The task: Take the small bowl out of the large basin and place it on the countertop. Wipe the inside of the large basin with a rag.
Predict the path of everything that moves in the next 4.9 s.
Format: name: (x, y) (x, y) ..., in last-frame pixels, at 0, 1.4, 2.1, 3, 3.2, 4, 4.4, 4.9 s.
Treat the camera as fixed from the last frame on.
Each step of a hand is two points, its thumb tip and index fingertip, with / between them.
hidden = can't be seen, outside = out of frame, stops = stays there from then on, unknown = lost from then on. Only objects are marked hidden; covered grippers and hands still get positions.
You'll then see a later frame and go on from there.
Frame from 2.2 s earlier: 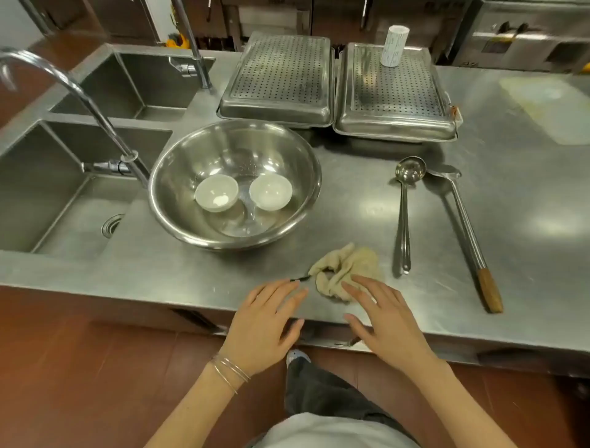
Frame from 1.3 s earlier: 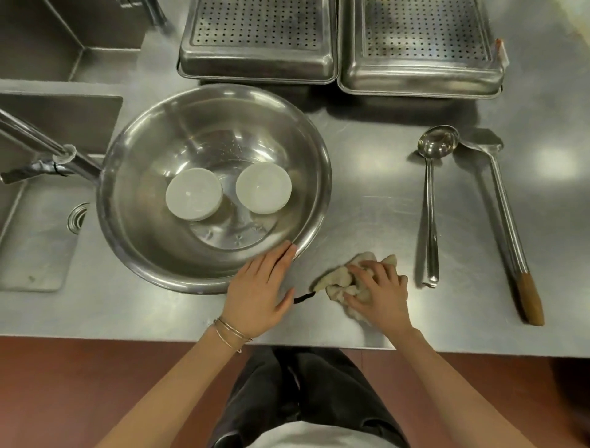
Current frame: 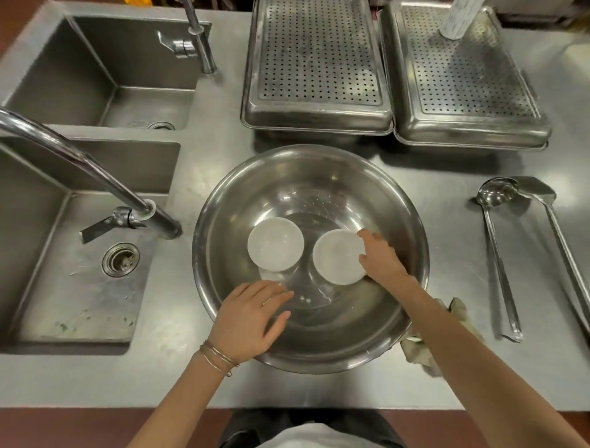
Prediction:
small white bowl: (339, 257) (439, 233) (440, 217) stops
small white bowl: (276, 244) (276, 244) (276, 244) (380, 253) (459, 268) (448, 269) (448, 263) (448, 263)
left hand: (286, 313)/(290, 299) (419, 320)/(422, 287) (233, 297)/(239, 295) (337, 340)/(335, 321) (408, 353)/(398, 311) (401, 324)/(408, 286) (410, 322)/(409, 285) (375, 359)/(360, 332)
right hand: (365, 254)/(360, 233) (458, 241)/(467, 227) (302, 251)/(310, 236) (404, 272)/(413, 238) (480, 288)/(493, 259) (467, 287)/(472, 266) (453, 315)/(460, 291) (427, 341)/(429, 327)

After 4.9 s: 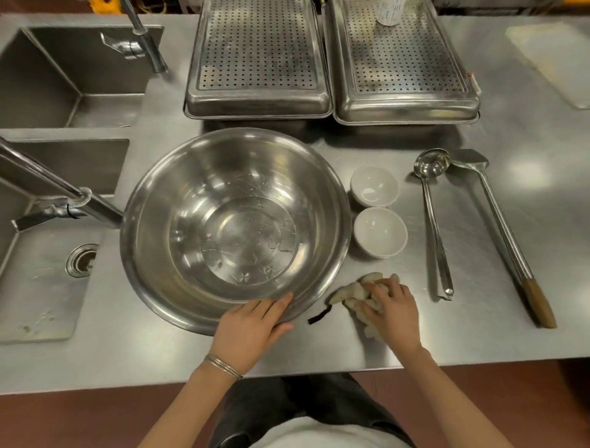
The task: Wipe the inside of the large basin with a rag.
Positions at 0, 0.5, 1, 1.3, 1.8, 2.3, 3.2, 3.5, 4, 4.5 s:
large steel basin: (236, 231) (236, 231) (238, 240) (240, 242) (238, 243) (241, 243) (241, 250) (243, 251) (243, 254) (232, 251)
beige rag with dark loop: (367, 301) (288, 269) (248, 229) (242, 255) (215, 247) (177, 210) (200, 270) (200, 202) (215, 289) (200, 268)
left hand: (292, 316)/(287, 296) (175, 317)/(190, 314) (137, 262)/(146, 229) (137, 254)/(127, 212) (129, 252)/(107, 206) (128, 247)/(111, 201) (127, 233)/(111, 202) (130, 233)/(117, 199) (132, 223)/(121, 193) (115, 258)/(98, 233)
right hand: (359, 303)/(365, 292) (277, 264)/(288, 243) (229, 236)/(233, 223) (247, 271)/(228, 257) (214, 262)/(209, 248) (175, 205)/(176, 192) (192, 281)/(186, 270) (193, 192)/(204, 185) (198, 290)/(195, 280) (197, 283)/(192, 264)

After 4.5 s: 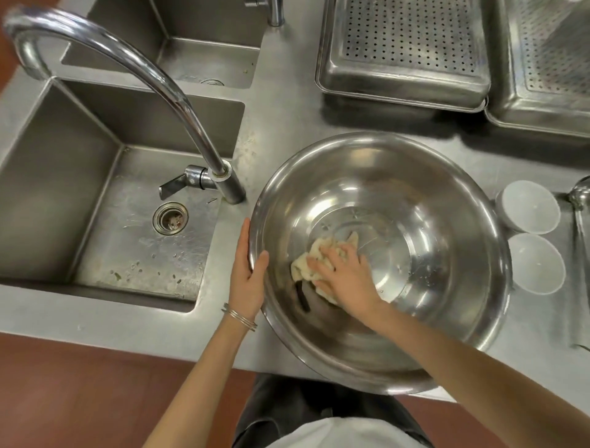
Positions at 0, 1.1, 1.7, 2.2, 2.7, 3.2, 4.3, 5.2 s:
beige rag with dark loop: (323, 265) (325, 267) (287, 273) (339, 282) (334, 250) (330, 225) (388, 262) (366, 351)
left hand: (268, 251)/(248, 219) (266, 208)/(260, 187) (259, 243)/(249, 218) (290, 272)/(299, 246) (287, 288)/(282, 299) (286, 290)/(282, 300) (284, 294)/(285, 293) (286, 291)/(282, 292)
right hand: (317, 280)/(314, 259) (318, 279)/(312, 247) (280, 262)/(281, 243) (331, 277)/(329, 261) (317, 264)/(322, 247) (308, 226)/(320, 208) (380, 265)/(380, 247) (350, 337)/(350, 336)

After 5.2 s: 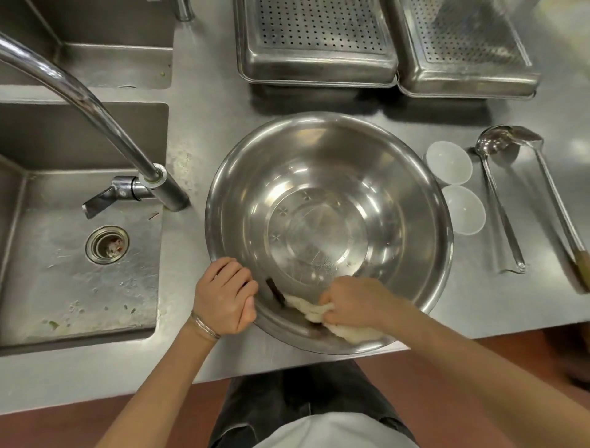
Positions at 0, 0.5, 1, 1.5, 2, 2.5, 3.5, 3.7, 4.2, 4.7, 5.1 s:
large steel basin: (328, 233) (327, 233) (336, 232) (336, 232) (338, 233) (338, 232) (334, 232) (332, 232) (338, 231) (340, 223) (343, 224)
beige rag with dark loop: (339, 321) (312, 287) (350, 254) (291, 267) (323, 186) (336, 260) (364, 285) (372, 263) (358, 265) (330, 220) (332, 227)
left hand: (250, 283)/(247, 286) (328, 337)/(308, 331) (268, 295)/(269, 294) (265, 294)/(265, 298) (257, 281)/(258, 289) (258, 279)/(257, 285) (269, 290)/(265, 297) (269, 290)/(267, 297) (279, 288)/(272, 299) (302, 305)/(299, 309) (283, 293)/(283, 301)
right hand: (322, 312)/(323, 311) (317, 298)/(299, 278) (350, 283)/(341, 248) (304, 288)/(279, 268) (305, 193)/(320, 175) (342, 270)/(330, 257) (365, 285)/(352, 282) (367, 275)/(359, 261) (360, 271)/(348, 258) (315, 237)/(312, 216) (338, 237)/(323, 225)

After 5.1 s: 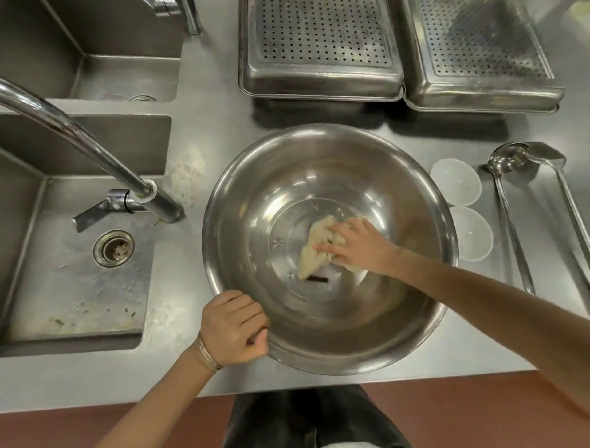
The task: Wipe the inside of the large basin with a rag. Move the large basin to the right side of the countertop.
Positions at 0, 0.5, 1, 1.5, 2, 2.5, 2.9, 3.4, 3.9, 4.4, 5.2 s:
large steel basin: (330, 248) (329, 245) (331, 242) (331, 245) (322, 252) (323, 250) (333, 245) (335, 243) (332, 245) (288, 259) (291, 261)
beige rag with dark loop: (325, 246) (337, 266) (303, 284) (331, 316) (395, 288) (360, 273) (339, 270) (332, 267) (325, 280) (457, 312) (405, 343)
left hand: (262, 318)/(263, 325) (264, 310)/(265, 320) (267, 309)/(268, 318) (268, 308)/(268, 315) (246, 302)/(243, 308) (267, 317)/(260, 321) (305, 338)/(276, 328) (294, 326)/(269, 317) (285, 319)/(260, 312) (250, 336)/(226, 335) (200, 264)/(197, 233)
right hand: (331, 256)/(317, 243) (352, 275)/(325, 261) (332, 310)/(300, 300) (342, 331)/(319, 319) (401, 329)/(397, 314) (371, 305)/(359, 282) (362, 281)/(337, 263) (364, 295)/(356, 271) (342, 301)/(335, 282) (447, 327)/(449, 291) (391, 276)/(424, 233)

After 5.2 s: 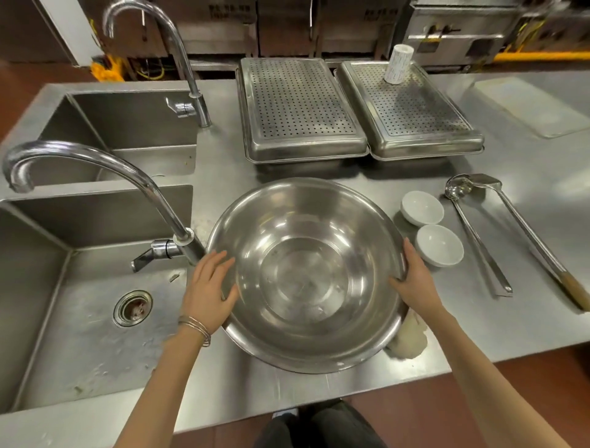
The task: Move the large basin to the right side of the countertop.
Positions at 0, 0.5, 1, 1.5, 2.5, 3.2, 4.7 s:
large steel basin: (307, 275) (319, 277) (434, 275) outside outside outside (581, 158)
left hand: (237, 283)/(230, 263) (233, 277)/(216, 240) (329, 235)/(322, 203) (503, 271)/(494, 235) (578, 177)/(565, 153) (540, 155)/(522, 142) (545, 157)/(531, 145)
right hand: (388, 279)/(406, 240) (405, 275)/(416, 241) (564, 315)/outside outside outside outside outside

